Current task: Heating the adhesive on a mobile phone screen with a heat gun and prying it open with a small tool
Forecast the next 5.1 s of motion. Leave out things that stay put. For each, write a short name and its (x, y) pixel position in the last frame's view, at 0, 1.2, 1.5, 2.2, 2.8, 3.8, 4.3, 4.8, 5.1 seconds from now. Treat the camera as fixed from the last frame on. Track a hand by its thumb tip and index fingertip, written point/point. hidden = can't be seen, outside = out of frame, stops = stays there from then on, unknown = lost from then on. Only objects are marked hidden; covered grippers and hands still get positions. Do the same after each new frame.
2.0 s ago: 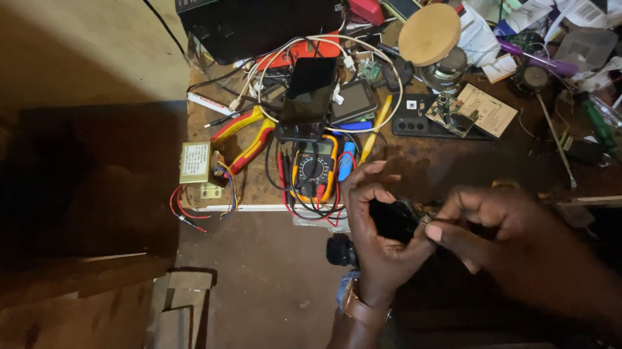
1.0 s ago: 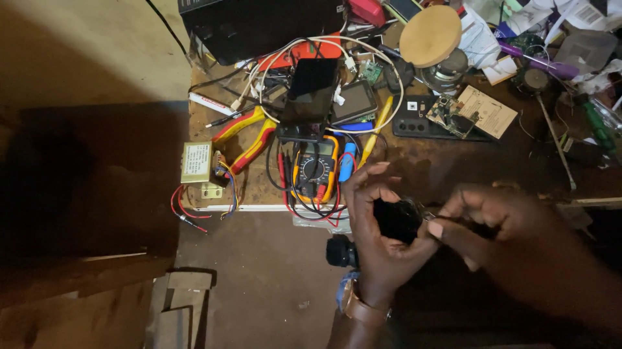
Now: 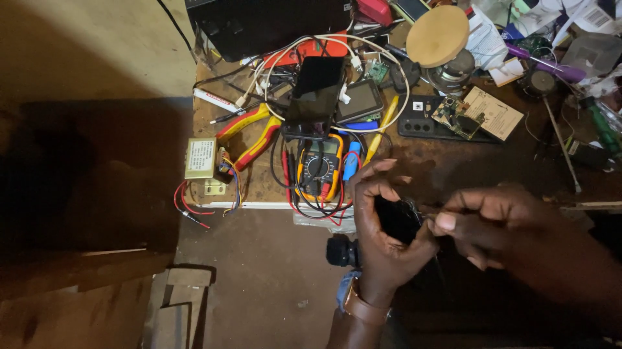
black smartphone: (399, 218) (401, 221) (402, 221) (402, 222) (406, 226) stops
small thin metal pry tool: (432, 210) (434, 219) (436, 220) (443, 223) (443, 227) (439, 221) stops
left hand: (431, 215)/(397, 198) (429, 227)/(401, 200) (427, 229)/(401, 200) (432, 222)/(404, 195) (434, 225)/(403, 208) (436, 220)/(404, 206) (436, 228)/(408, 213) (443, 223)/(407, 210) (447, 225)/(407, 209)
right hand: (438, 221)/(440, 243) (442, 234)/(451, 242) (446, 241)/(449, 228) (454, 239)/(449, 229) (449, 245)/(453, 247) (438, 234)/(450, 247) (446, 239)/(459, 251) (449, 240)/(461, 250) (448, 240)/(465, 251)

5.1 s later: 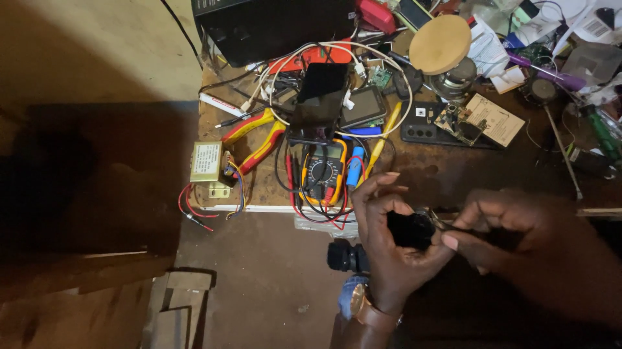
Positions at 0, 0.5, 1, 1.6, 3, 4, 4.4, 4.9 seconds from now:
black smartphone: (411, 228) (411, 228) (409, 228) (412, 229) (419, 235) (425, 237) (433, 238) (442, 245)
small thin metal pry tool: (445, 225) (445, 227) (445, 227) (447, 228) (458, 228) (454, 232) (460, 235) (470, 240)
left hand: (449, 227)/(410, 212) (445, 227)/(410, 213) (450, 232)/(410, 211) (450, 230)/(411, 214) (436, 229)/(414, 215) (445, 231)/(421, 220) (445, 233)/(429, 222) (455, 250)/(440, 229)
right hand: (449, 243)/(467, 255) (447, 246)/(465, 250) (449, 245)/(465, 250) (447, 245)/(465, 253) (467, 238)/(479, 249) (459, 250)/(477, 255) (464, 249)/(484, 260) (481, 252)/(497, 264)

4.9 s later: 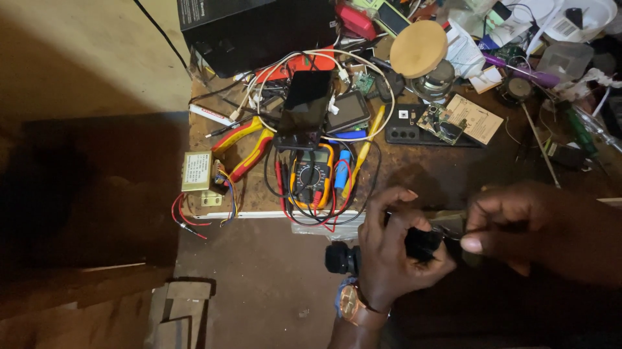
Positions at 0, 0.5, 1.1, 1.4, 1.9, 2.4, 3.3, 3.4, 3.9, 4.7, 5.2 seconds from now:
black smartphone: (424, 239) (421, 236) (432, 248) (431, 247) (412, 237) stops
small thin metal pry tool: (454, 235) (447, 233) (451, 233) (452, 241) (443, 233) (440, 232) (441, 232) (443, 234) (448, 239) (445, 237) (443, 233)
left hand: (436, 244)/(421, 224) (434, 234)/(420, 219) (452, 251)/(432, 231) (447, 248)/(428, 232) (425, 234)/(405, 221) (430, 233)/(406, 223) (434, 241)/(411, 225) (436, 244)/(413, 227) (430, 240)/(411, 223) (434, 239)/(412, 224) (434, 235)/(411, 218)
right hand: (464, 245)/(481, 256) (453, 246)/(473, 253) (455, 242)/(472, 258) (458, 235)/(475, 257) (455, 249)/(465, 253) (451, 248)/(461, 251) (449, 248)/(462, 254) (452, 249)/(463, 255) (458, 249)/(475, 258) (453, 250)/(468, 257) (451, 250)/(470, 249)

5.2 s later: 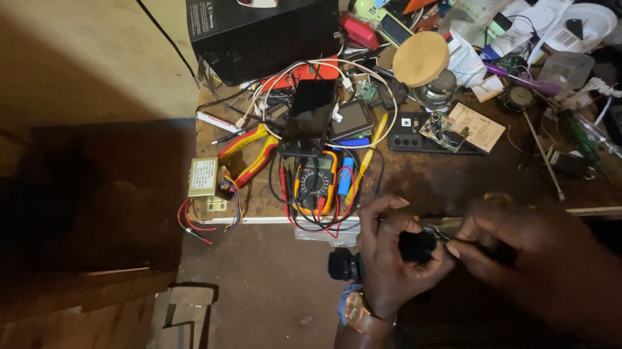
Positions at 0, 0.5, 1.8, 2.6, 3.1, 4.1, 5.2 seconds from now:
small thin metal pry tool: (445, 238) (447, 239) (463, 242) (449, 238) (449, 242) (448, 241) (446, 238)
left hand: (435, 240)/(412, 223) (438, 243)/(420, 231) (437, 242)/(424, 231) (438, 242)/(425, 229) (433, 238)/(418, 231) stops
right hand: (453, 255)/(472, 254) (457, 250)/(476, 258) (462, 234)/(475, 261) (462, 245)/(480, 263) (458, 254)/(470, 259) (456, 257)/(467, 261) (451, 250)/(463, 258)

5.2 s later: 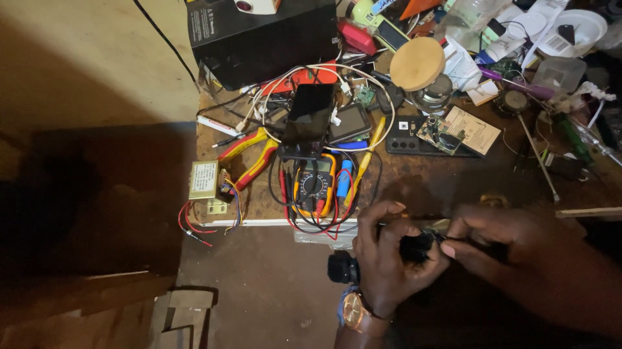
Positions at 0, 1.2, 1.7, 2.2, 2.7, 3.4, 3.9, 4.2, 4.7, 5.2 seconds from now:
black smartphone: (415, 245) (415, 248) (413, 248) (411, 242) (417, 250) (430, 256) (437, 259) stops
small thin metal pry tool: (442, 238) (441, 238) (439, 238) (437, 233) (441, 240) (458, 256) (460, 265) (464, 265) (465, 265) (460, 258)
left hand: (427, 239)/(410, 231) (430, 244)/(409, 236) (426, 243)/(408, 234) (427, 235)/(404, 225) (430, 247)/(413, 236) (446, 268)/(424, 236) (454, 274)/(435, 238) (461, 281)/(439, 233) (459, 282)/(437, 233) (461, 270)/(445, 248)
right hand: (447, 251)/(459, 258) (445, 238)/(460, 259) (443, 241)/(454, 257) (439, 248)/(448, 249) (444, 251)/(461, 262) (470, 272)/(451, 253) (467, 272)/(477, 274) (469, 271)/(469, 279) (463, 273)/(477, 282) (468, 267)/(465, 267)

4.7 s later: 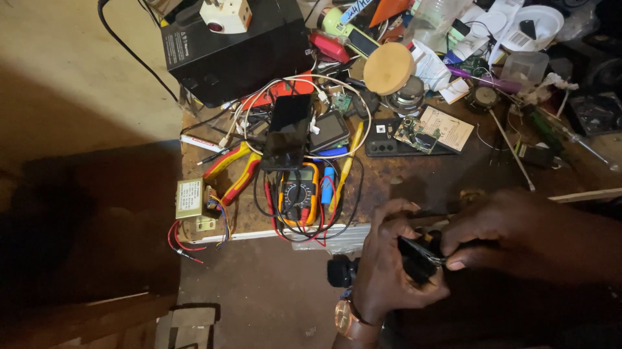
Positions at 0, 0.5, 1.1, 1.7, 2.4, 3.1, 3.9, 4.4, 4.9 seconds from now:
black smartphone: (420, 259) (415, 258) (413, 258) (405, 249) (396, 246) (395, 246) (405, 246) (399, 242) (407, 246)
small thin metal pry tool: (445, 260) (441, 253) (437, 252) (428, 245) (419, 244) (420, 245) (434, 241) (440, 231) (428, 233)
left hand: (440, 277)/(414, 231) (439, 266)/(421, 245) (439, 260)/(424, 237) (441, 258)/(410, 240) (424, 249)/(399, 239) (426, 248)/(398, 238) (440, 250)/(402, 227) (421, 242)/(370, 220) (431, 249)/(406, 227)
right hand: (443, 268)/(459, 275) (448, 262)/(447, 262) (447, 259)/(437, 256) (437, 254)/(429, 251) (429, 255)/(413, 242) (428, 252)/(420, 247) (444, 243)/(439, 241) (426, 258)/(435, 242) (416, 249)/(431, 239)

